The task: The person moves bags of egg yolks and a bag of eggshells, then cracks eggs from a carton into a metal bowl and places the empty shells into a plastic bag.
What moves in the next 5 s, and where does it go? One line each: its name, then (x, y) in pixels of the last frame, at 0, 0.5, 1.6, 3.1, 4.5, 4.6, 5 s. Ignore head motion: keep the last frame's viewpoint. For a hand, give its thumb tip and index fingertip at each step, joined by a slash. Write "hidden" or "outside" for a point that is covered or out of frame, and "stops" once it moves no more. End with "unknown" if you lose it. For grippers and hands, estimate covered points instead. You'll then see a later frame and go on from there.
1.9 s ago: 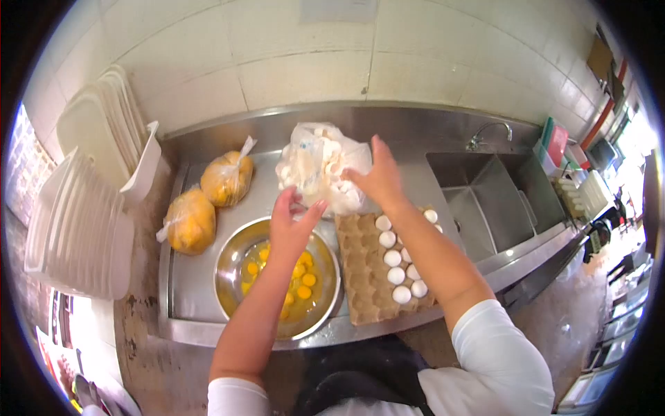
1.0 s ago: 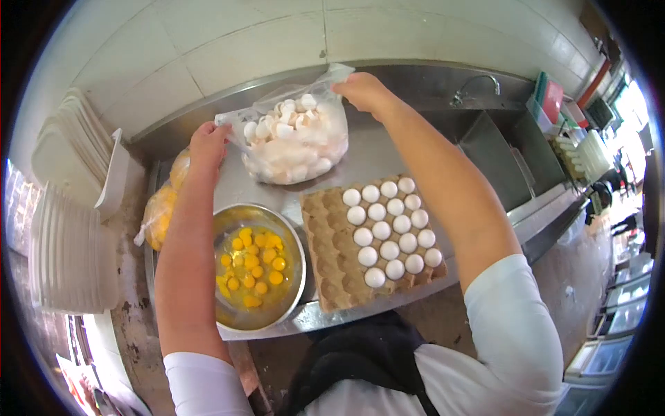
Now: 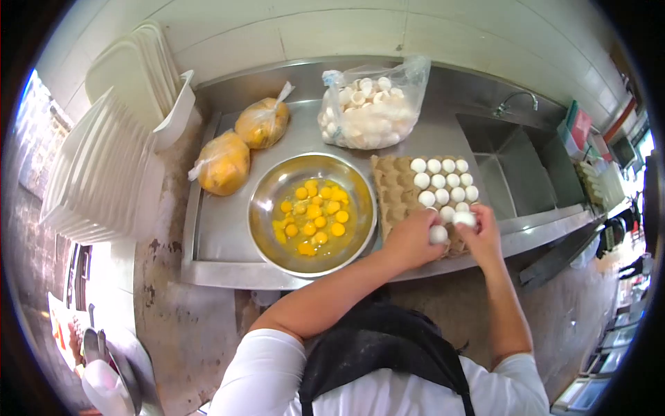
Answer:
large knotted bag of egg yolks: (223, 164) (223, 164) (223, 164) (195, 124) (228, 153) (227, 154) (231, 161)
small bag of egg yolks: (262, 123) (262, 123) (262, 123) (275, 95) (271, 126) stops
white egg: (437, 235) (298, 285) (435, 234) stops
white egg: (464, 219) (399, 275) (452, 230) stops
left hand: (438, 241)/(436, 224) (296, 265)/(306, 259) (399, 209)/(390, 182) (164, 94)/(173, 95) (213, 128)/(212, 133) (210, 128)/(207, 134) (212, 145)/(211, 149)
right hand: (461, 223)/(468, 212) (410, 263)/(388, 262) (460, 197)/(462, 173) (269, 63)/(272, 70) (260, 99)/(265, 102) stops

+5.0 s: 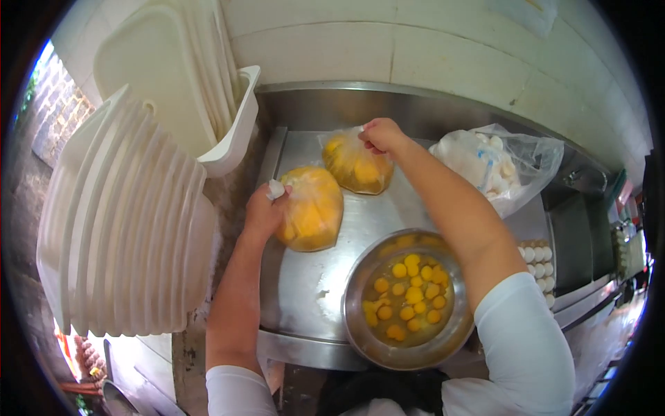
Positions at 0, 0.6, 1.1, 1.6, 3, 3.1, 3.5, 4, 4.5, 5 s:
white egg: (518, 327) (518, 327) (518, 327) (518, 327) (405, 373) (402, 373) (418, 404) (423, 364) (415, 350) (421, 333)
white egg: (531, 324) (531, 324) (531, 324) (531, 324) (486, 372) (479, 371) (473, 366) (450, 362) (438, 345) (443, 322)
left hand: (288, 187)/(282, 189) (281, 212)/(269, 201) (312, 300)/(297, 284) (481, 347)/(484, 331) (419, 358)/(428, 353) (419, 357)/(428, 352) (445, 395)/(446, 388) (447, 374)/(451, 354) (435, 356)/(436, 338) (444, 337)/(447, 317)
right hand: (359, 135)/(361, 134) (370, 145)/(374, 131) (500, 258)/(492, 244) (565, 306)/(566, 297) (481, 378)/(495, 365) (474, 376)/(487, 365) (468, 372)/(481, 361) (470, 353)/(444, 354) (454, 339)/(435, 342) (462, 320)/(450, 312)

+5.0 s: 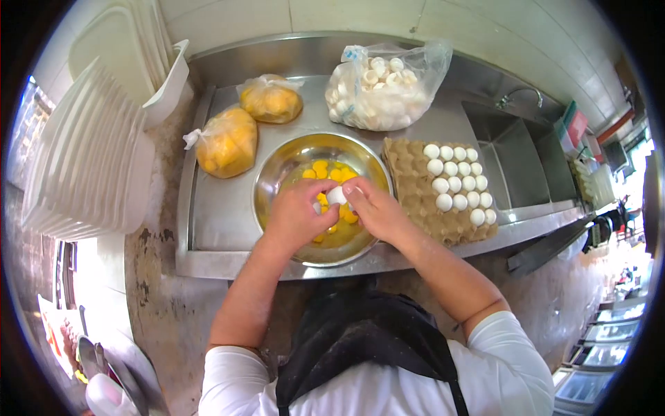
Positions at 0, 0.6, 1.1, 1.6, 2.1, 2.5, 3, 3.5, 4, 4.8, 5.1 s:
white egg: (316, 208) (311, 246) (306, 258) (333, 240) (407, 262) (401, 264) (400, 262) (399, 265) (374, 241) (347, 217) (342, 216)
white egg: (337, 196) (393, 171) (419, 69) hidden hidden hidden hidden hidden hidden hidden hidden
left hand: (335, 205)/(332, 184) (333, 239)/(320, 215) (326, 247)/(315, 228) (303, 212)/(331, 206) (331, 213)/(345, 208) (347, 226)/(356, 220) (347, 242)/(348, 216) (356, 252)/(357, 232) (361, 252)/(364, 224) (346, 223)/(340, 208) (340, 219)/(335, 206)
right hand: (349, 186)/(345, 189) (400, 158)/(381, 166) (430, 57)/(407, 62) (360, 235)/(352, 206) (402, 272)/(416, 252) (397, 271)/(406, 255) (398, 270)/(409, 250) (394, 273)/(404, 256) (393, 229)/(368, 231) (359, 200)/(343, 217) (352, 197)/(337, 217)

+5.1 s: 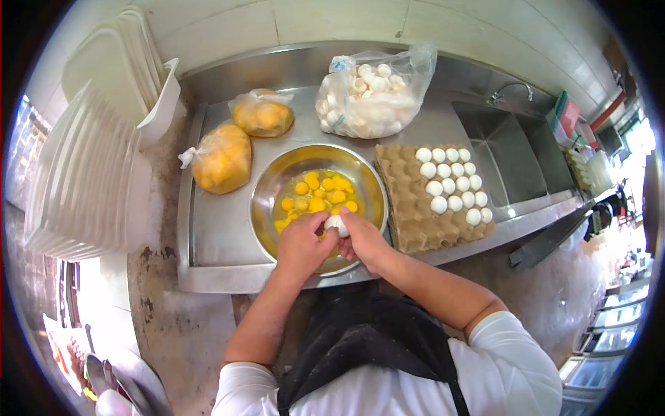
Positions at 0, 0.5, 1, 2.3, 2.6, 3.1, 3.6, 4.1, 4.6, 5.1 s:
white egg: (337, 226) (329, 220) (328, 216) (336, 235) (329, 239) (401, 55) hidden hidden hidden hidden
left hand: (335, 229)/(329, 216) (321, 223)/(319, 212) (307, 216)/(310, 205) (327, 217)/(337, 206) (331, 232)/(327, 214) (309, 238)/(307, 232) (202, 325)/(288, 244) (289, 295)/(282, 282) (423, 265)/(419, 246) (445, 202)/(447, 197)
right hand: (346, 206)/(333, 227) (334, 200)/(328, 224) (333, 202)/(333, 213) (337, 212)/(322, 225) (329, 216)/(312, 227) (407, 38)/(399, 45) (341, 124)/(340, 111) (327, 183)/(322, 165) (483, 179)/(480, 167) (462, 208)/(457, 197)

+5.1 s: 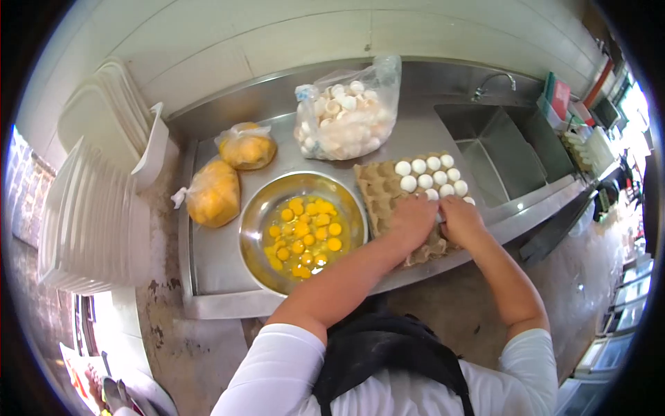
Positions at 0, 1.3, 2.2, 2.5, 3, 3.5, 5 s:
white egg: hidden (300, 289) (294, 263) (295, 256) (270, 246) (303, 249) (384, 296)
white egg: (441, 216) (372, 287) (315, 259) (316, 251) (322, 232) (327, 229) hidden
left hand: (426, 215)/(428, 209) (322, 292)/(323, 265) (310, 261)/(308, 247) (310, 252)/(311, 240) (284, 240)/(282, 225) (330, 244)/(314, 218) (283, 255)/(297, 238)
right hand: (446, 218)/(440, 207) (367, 294)/(376, 274) (323, 243)/(313, 257) (321, 237)/(313, 251) (314, 228)/(325, 222) (326, 211)/(313, 220) (380, 305)/(389, 288)

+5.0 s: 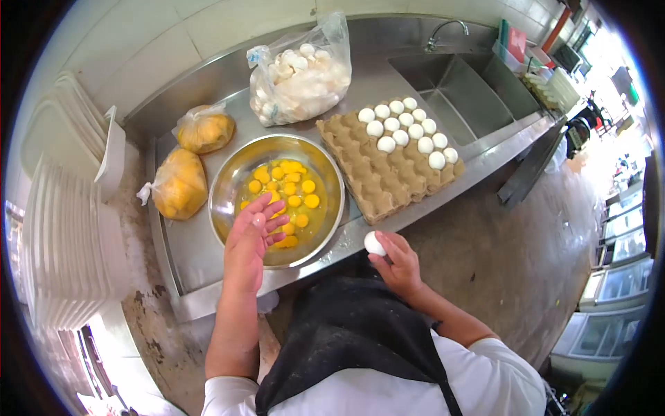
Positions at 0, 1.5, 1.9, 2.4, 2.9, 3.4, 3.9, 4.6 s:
white egg: (375, 243) (296, 203) (281, 200) (293, 190) hidden hidden hidden hidden
white egg: (387, 145) (387, 145) (387, 145) (387, 145) (387, 145) (388, 144) (372, 146) (257, 250)
white egg: (400, 137) (400, 137) (400, 137) (400, 137) (400, 137) (407, 131) (416, 124) (372, 244)
left hand: (257, 212)/(269, 196) (291, 208)/(288, 195) (269, 207)/(267, 193) (297, 202)/(280, 180) (305, 204)/(295, 189) (390, 153)/(381, 141) (369, 147)/(367, 133) (246, 232)/(256, 211)
right hand: (373, 254)/(378, 233) (303, 185)/(295, 199) (287, 182)/(287, 195) (294, 170)/(284, 188) (334, 25)/(333, 40) (402, 137)/(395, 131) (419, 117)/(419, 116) (369, 252)/(371, 231)

